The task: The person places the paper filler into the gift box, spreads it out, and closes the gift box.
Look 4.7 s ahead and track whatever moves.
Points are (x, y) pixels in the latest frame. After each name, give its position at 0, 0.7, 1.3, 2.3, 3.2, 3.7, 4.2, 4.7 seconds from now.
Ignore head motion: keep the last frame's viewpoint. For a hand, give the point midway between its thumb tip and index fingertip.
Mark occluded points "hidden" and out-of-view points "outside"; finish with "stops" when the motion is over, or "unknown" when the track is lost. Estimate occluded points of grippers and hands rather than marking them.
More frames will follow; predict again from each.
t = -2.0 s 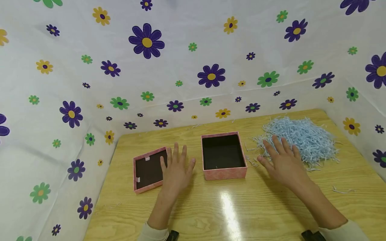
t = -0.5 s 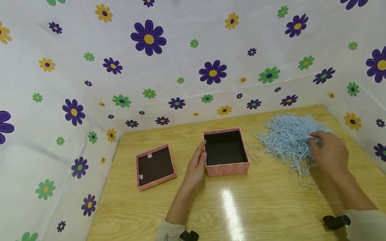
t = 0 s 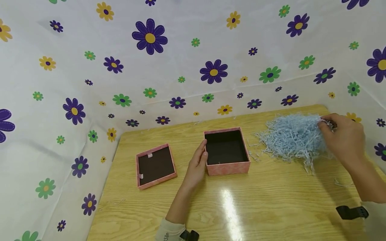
clump of light blue shredded paper: (317, 137) (324, 128) (321, 102) (294, 63) (225, 120) (219, 142) (215, 147) (219, 145)
right hand: (320, 120) (332, 106) (333, 75) (299, 24) (225, 91) (218, 125) (217, 136) (229, 123)

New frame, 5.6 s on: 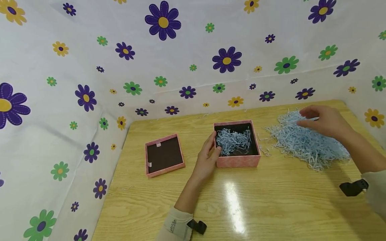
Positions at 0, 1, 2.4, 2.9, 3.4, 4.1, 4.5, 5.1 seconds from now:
clump of light blue shredded paper: hidden (323, 122) hidden (310, 54) (262, 67) (232, 130) (228, 139) (231, 141)
right hand: (295, 118) (322, 110) unknown

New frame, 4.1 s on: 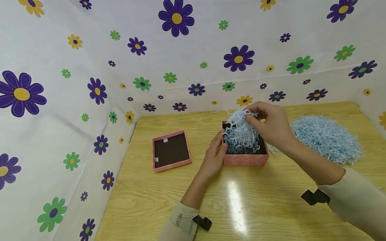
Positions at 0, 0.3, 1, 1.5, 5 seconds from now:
clump of light blue shredded paper: (242, 130) (237, 139) (240, 141) stops
right hand: (244, 115) (238, 133) (247, 136) (299, 126) unknown

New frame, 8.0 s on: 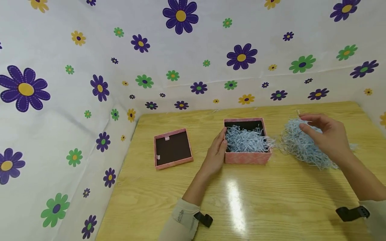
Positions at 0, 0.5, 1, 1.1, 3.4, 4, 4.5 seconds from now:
clump of light blue shredded paper: hidden hidden (326, 140) (327, 139) (339, 65) (271, 81) (248, 123)
right hand: (298, 122) (324, 126) (324, 131) (325, 129) (350, 22) (271, 62) (246, 105)

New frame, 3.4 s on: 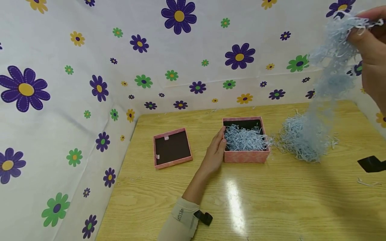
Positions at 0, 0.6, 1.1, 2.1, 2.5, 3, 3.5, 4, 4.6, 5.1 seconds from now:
clump of light blue shredded paper: (335, 64) (269, 79) (246, 122) (245, 135) (245, 135) (245, 135) (245, 135) (245, 135) (245, 135) hidden
clump of light blue shredded paper: hidden hidden hidden hidden hidden (299, 126) (309, 122) (318, 103) (310, 88) (255, 122)
right hand: (344, 22) (268, 61) (245, 104) (272, 114) (307, 116) (297, 122) (311, 115) (325, 97) (314, 82) (262, 114)

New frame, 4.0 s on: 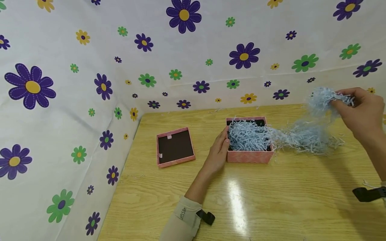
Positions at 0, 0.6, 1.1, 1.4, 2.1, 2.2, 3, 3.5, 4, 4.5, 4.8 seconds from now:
clump of light blue shredded paper: (324, 104) (316, 88) (259, 122) (243, 134) (240, 135) (240, 134) (245, 137) stops
clump of light blue shredded paper: (306, 139) (306, 139) (306, 139) (306, 139) (306, 139) (306, 139) (306, 139) (302, 139) (305, 139) (312, 125) (303, 118)
right hand: (331, 98) (320, 82) (267, 114) (249, 129) (236, 143) (237, 141) (309, 125) (304, 136) (311, 135) (317, 118) (304, 107)

